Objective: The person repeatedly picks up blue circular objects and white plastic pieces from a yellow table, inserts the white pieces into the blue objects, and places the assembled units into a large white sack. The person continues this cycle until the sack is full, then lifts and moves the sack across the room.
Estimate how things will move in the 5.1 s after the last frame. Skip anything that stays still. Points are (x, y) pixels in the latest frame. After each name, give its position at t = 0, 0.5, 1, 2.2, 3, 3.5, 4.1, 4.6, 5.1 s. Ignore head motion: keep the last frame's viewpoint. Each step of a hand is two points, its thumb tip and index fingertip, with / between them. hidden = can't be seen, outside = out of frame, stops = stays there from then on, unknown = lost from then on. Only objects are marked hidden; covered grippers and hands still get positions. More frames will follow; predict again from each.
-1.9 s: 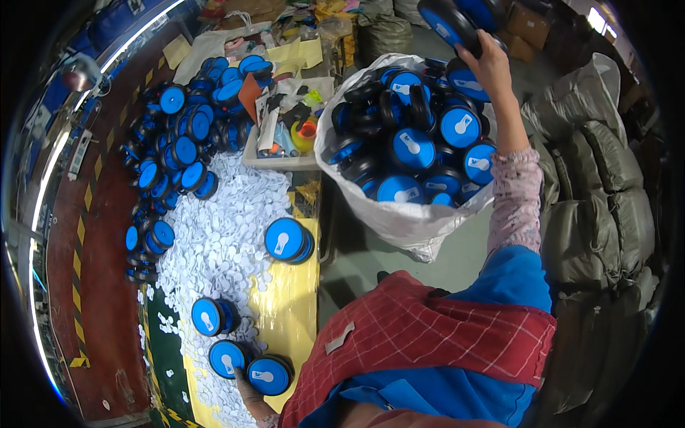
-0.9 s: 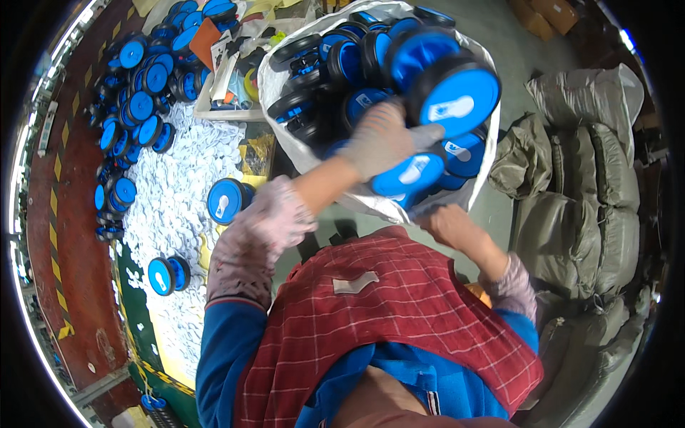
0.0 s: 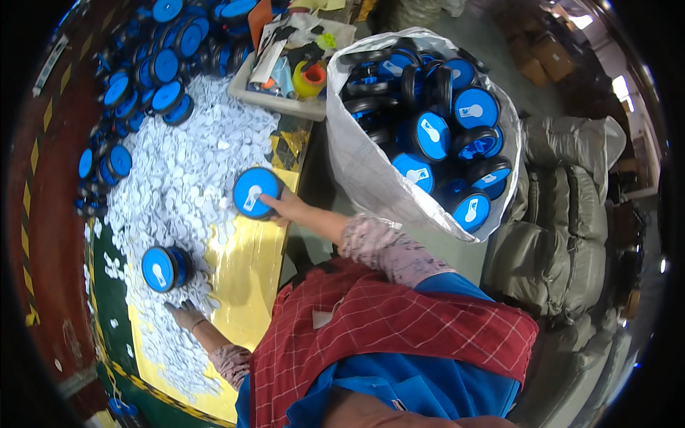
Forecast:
large white sack of wheels: (423, 134) (423, 134) (423, 134) (423, 134) (458, 114) (433, 128) (437, 133) (437, 122) (437, 126)
blue and black double wheel: (258, 194) (366, 88) (394, 116) hidden hidden hidden hidden hidden hidden
blue and black double wheel: (166, 269) (165, 269) (192, 213) (533, 87) (487, 91) (485, 88) hidden hidden hidden
left hand: (165, 303)/(167, 305) (155, 278)/(160, 271) (176, 236)/(163, 223) (532, 138)/(519, 114) (494, 110)/(481, 101) (498, 172)/(496, 181) (490, 174)/(486, 180) (508, 147)/(506, 149) (524, 148)/(522, 149)
right hand: (260, 197)/(270, 196) (379, 130)/(385, 101) (416, 170)/(411, 141) (464, 70)/(460, 71) (491, 69)/(485, 58) (492, 70)/(487, 67) (464, 71)/(462, 64) (466, 74)/(457, 68) (481, 69)/(477, 70)

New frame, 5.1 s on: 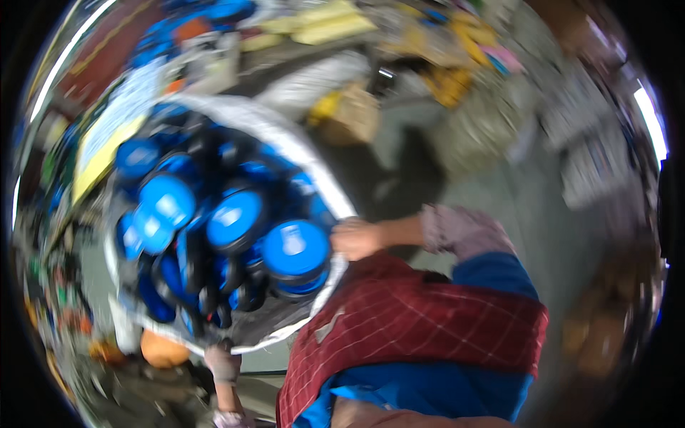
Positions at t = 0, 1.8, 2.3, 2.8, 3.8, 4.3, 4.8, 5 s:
large white sack of wheels: (227, 225) (498, 276) (539, 295) (592, 297) (630, 297) (617, 297) (629, 287) (633, 286)
left hand: (238, 349)/(233, 344) (527, 349)/(520, 347) (536, 356)/(524, 362) (591, 342)/(588, 345) (624, 319)/(622, 319) (614, 330)/(612, 334) (627, 318)/(624, 320) (632, 315)/(630, 317)
right hand: (345, 255)/(341, 251) (551, 234)/(550, 235) (589, 250)/(586, 254) (610, 271)/(608, 272) (631, 262)/(629, 263) (632, 266)/(631, 268) (641, 260)/(639, 262) (644, 258)/(642, 261)

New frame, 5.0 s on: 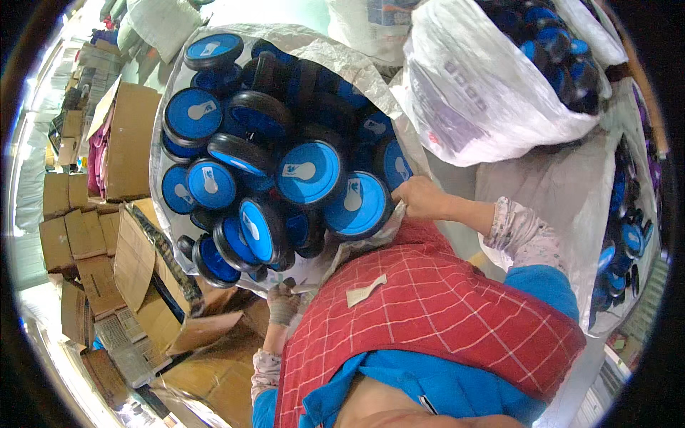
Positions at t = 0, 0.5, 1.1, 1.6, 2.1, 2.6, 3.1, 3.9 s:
large white sack of wheels: (284, 158) (351, 290) (349, 353) (342, 358) (337, 365) (326, 426) (285, 412) (231, 389)
left hand: (295, 287)/(293, 284) (353, 395)/(351, 398) (393, 411)/(388, 410) (407, 397)/(401, 399) (421, 397)/(410, 395) outside outside/(318, 427) (228, 371)/(226, 367)
right hand: (404, 208)/(394, 205) (482, 329)/(465, 329) (464, 337)/(450, 331) (440, 289)/(432, 285) (449, 249)/(438, 250) (338, 387)/(327, 381) (268, 405)/(261, 401) (230, 406)/(218, 370)

